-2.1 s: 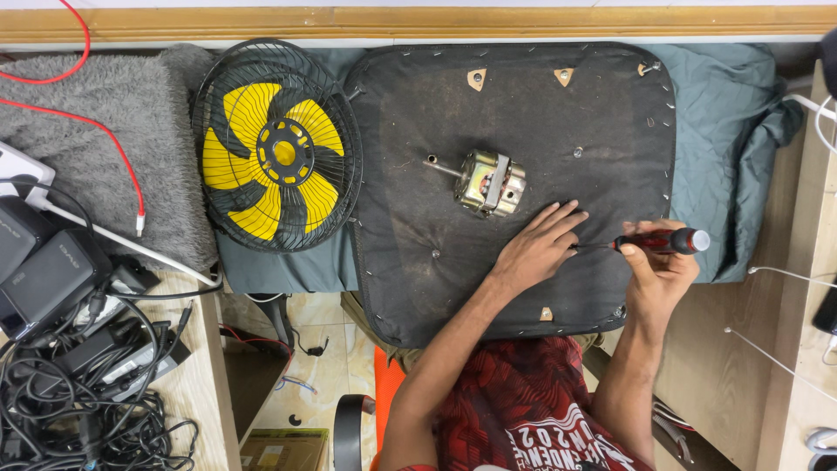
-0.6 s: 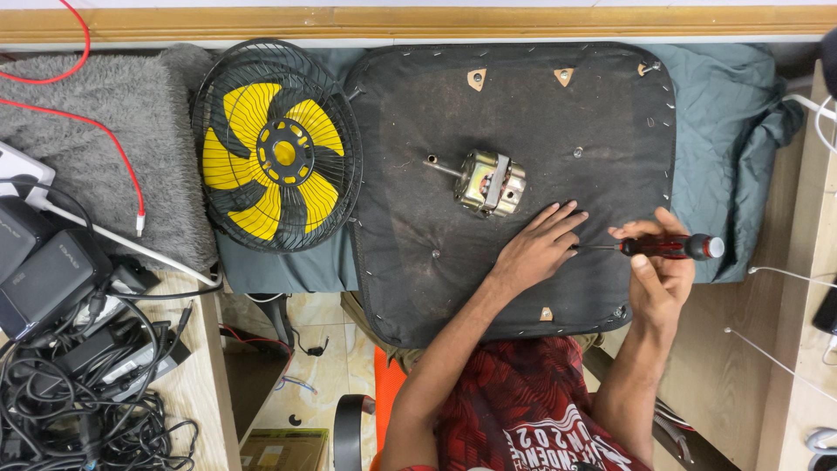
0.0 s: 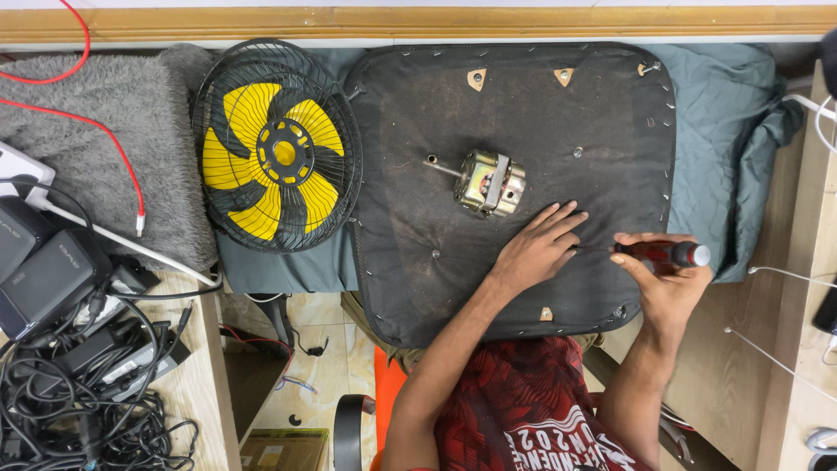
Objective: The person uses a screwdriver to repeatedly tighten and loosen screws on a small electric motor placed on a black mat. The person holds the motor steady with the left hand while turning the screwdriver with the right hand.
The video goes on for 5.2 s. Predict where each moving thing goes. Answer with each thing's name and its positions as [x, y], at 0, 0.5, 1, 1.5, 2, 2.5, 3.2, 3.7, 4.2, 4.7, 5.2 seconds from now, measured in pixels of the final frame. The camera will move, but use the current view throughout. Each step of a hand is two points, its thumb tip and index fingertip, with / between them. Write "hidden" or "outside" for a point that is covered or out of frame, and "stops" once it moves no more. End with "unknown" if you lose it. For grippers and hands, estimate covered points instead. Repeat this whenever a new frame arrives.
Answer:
right hand: [616, 252]/[647, 237] [616, 251]/[649, 238] [615, 262]/[637, 234] [612, 260]/[628, 239] [614, 256]/[630, 236] [617, 252]/[652, 222] [618, 258]/[647, 233] [612, 248]/[639, 227] [610, 251]/[639, 219] [608, 252]/[621, 228] [614, 248]/[642, 226]

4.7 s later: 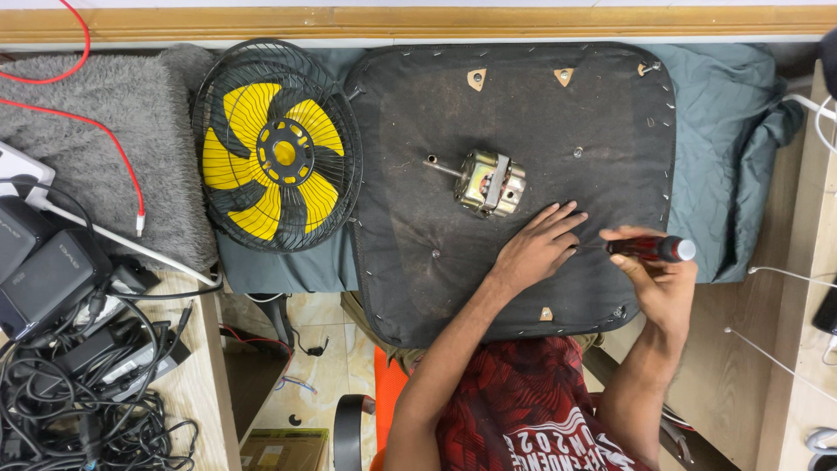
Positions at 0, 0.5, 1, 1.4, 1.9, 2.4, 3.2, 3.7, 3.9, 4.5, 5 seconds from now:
red and black screwdriver: [638, 247] [648, 244] [642, 241] [639, 245] [638, 248] [641, 244] [651, 238] [621, 235] [599, 223] [582, 226] [577, 216]
small metal screw: [574, 247] [574, 247] [574, 247] [574, 248] [574, 248] [574, 247] [573, 246] [530, 253] [519, 217] [498, 210] [497, 210]
left hand: [575, 252]/[571, 245] [575, 253]/[570, 247] [574, 253]/[568, 248] [574, 253]/[569, 248] [575, 253]/[570, 247] [573, 253]/[568, 249] [564, 256]/[564, 246] [493, 235]/[451, 196] [499, 226]/[460, 186] [493, 218]/[463, 190] [493, 221]/[470, 208]
right hand: [609, 253]/[621, 228] [614, 249]/[643, 226] [618, 257]/[635, 230] [613, 260]/[631, 231] [608, 253]/[632, 231] [608, 252]/[634, 231] [619, 241]/[645, 226] [641, 240]/[634, 215] [617, 231]/[623, 211] [591, 238]/[606, 219] [589, 217]/[595, 206]

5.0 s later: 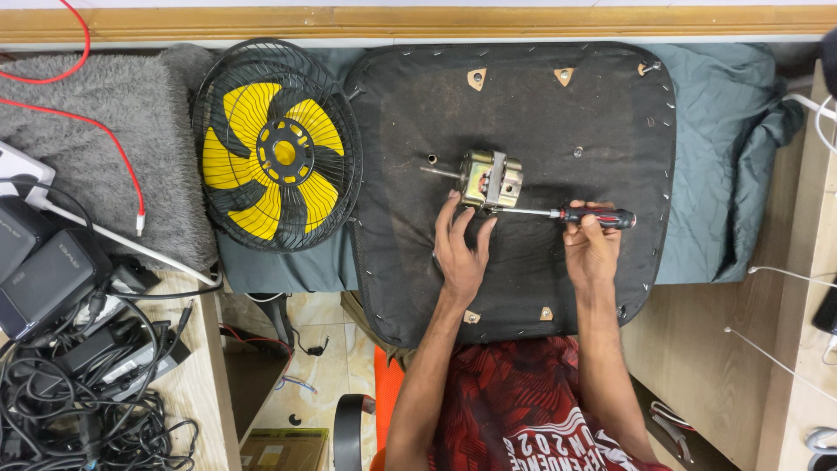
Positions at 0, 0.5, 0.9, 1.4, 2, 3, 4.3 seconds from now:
left hand: [491, 220]/[468, 207] [489, 219]/[480, 208] [495, 220]/[485, 212] [494, 219]/[485, 210] [495, 219]/[486, 209] [494, 219]/[486, 209] [494, 221]/[459, 202]
right hand: [588, 216]/[593, 205] [591, 217]/[591, 203] [604, 208]/[605, 191] [603, 219]/[612, 192] [602, 214]/[609, 213] [601, 224]/[619, 196] [596, 218]/[607, 210]

